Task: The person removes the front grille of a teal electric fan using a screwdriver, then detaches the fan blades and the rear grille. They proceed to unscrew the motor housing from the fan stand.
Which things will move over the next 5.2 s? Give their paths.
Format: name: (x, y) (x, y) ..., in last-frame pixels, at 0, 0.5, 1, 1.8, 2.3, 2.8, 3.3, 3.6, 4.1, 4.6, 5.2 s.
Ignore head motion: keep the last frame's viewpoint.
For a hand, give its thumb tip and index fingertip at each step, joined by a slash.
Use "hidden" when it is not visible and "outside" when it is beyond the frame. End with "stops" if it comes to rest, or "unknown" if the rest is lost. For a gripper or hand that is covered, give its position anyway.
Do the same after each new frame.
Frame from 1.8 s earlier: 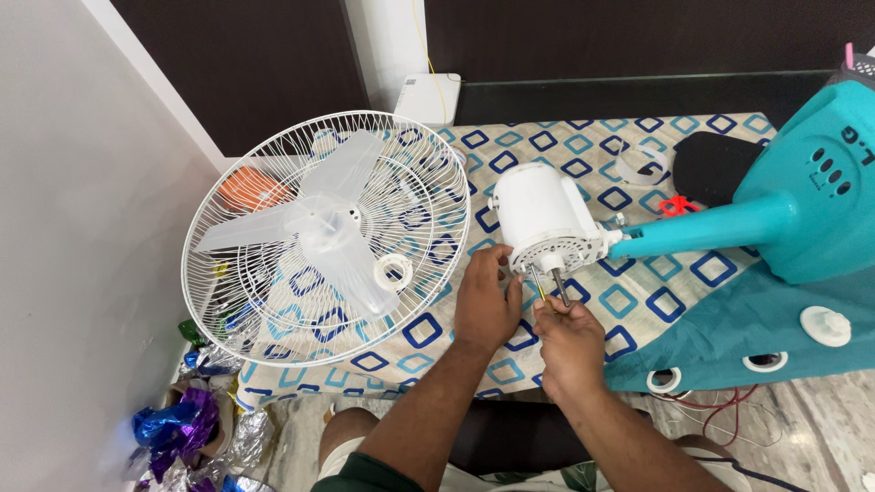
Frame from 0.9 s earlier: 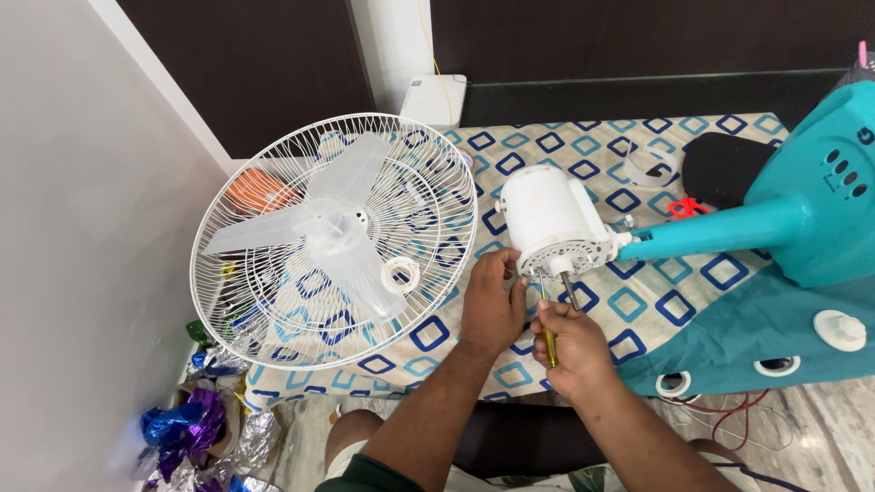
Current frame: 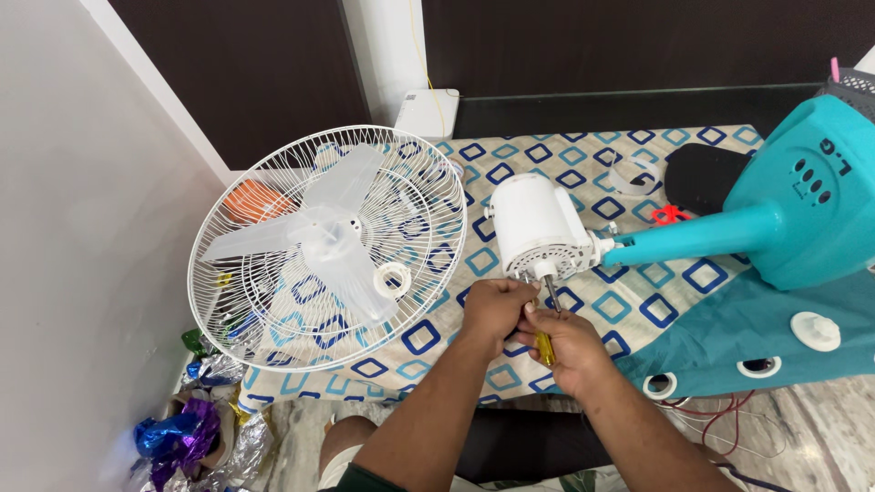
left hand: (537, 284)/(535, 296) (537, 281)/(535, 295) (546, 292)/(537, 303) (543, 292)/(538, 305) (541, 292)/(543, 307) (537, 312)/(538, 324) (535, 300)/(544, 315) (540, 306)/(541, 310) (544, 302)/(542, 321) (528, 301)/(541, 308) (522, 296)/(538, 313)
right hand: (533, 309)/(532, 315) (560, 334)/(534, 337) (538, 336)/(533, 337) (540, 341)/(537, 336) (542, 342)/(532, 334) (544, 336)/(543, 333) (546, 331)/(562, 331) (547, 329)/(549, 336) (542, 329)/(558, 333) (553, 335)/(545, 339) (548, 332)/(551, 338)

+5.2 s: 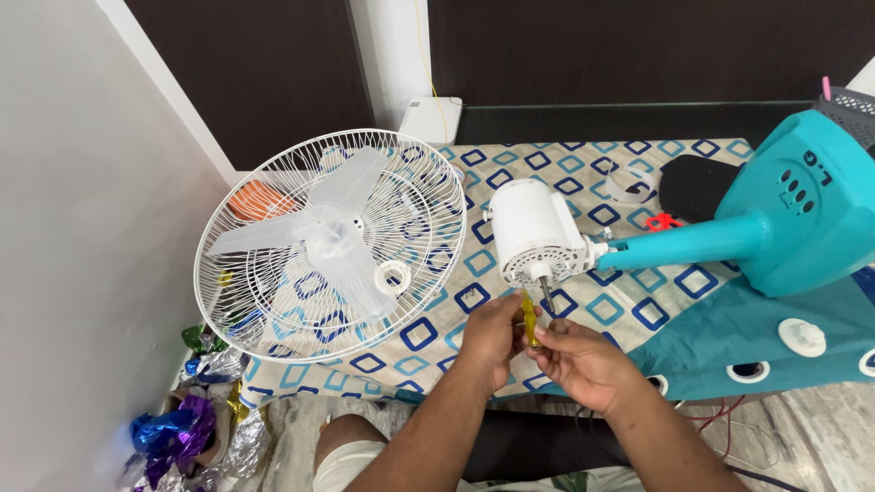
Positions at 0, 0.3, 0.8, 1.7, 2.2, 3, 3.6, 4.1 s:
left hand: (517, 292)/(532, 309) (527, 297)/(533, 304) (536, 299)/(537, 307) (520, 302)/(538, 303) (515, 302)/(534, 299) (523, 291)/(538, 312) stops

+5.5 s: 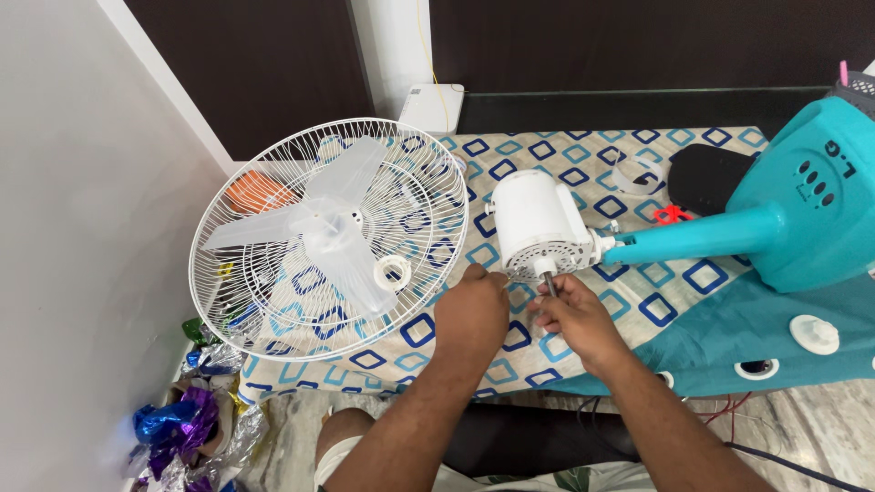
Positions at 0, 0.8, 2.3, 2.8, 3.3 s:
yellow-handled screwdriver: hidden (499, 284) (538, 324) (554, 320) (547, 315)
left hand: (501, 292)/(504, 281) (485, 299)/(495, 278) (541, 305)/(533, 317) (525, 267)/(537, 274) (527, 270)/(533, 275)
right hand: (544, 296)/(540, 293) (546, 295)/(539, 295) (537, 336)/(525, 344) (565, 323)/(545, 340) (558, 316)/(539, 330)

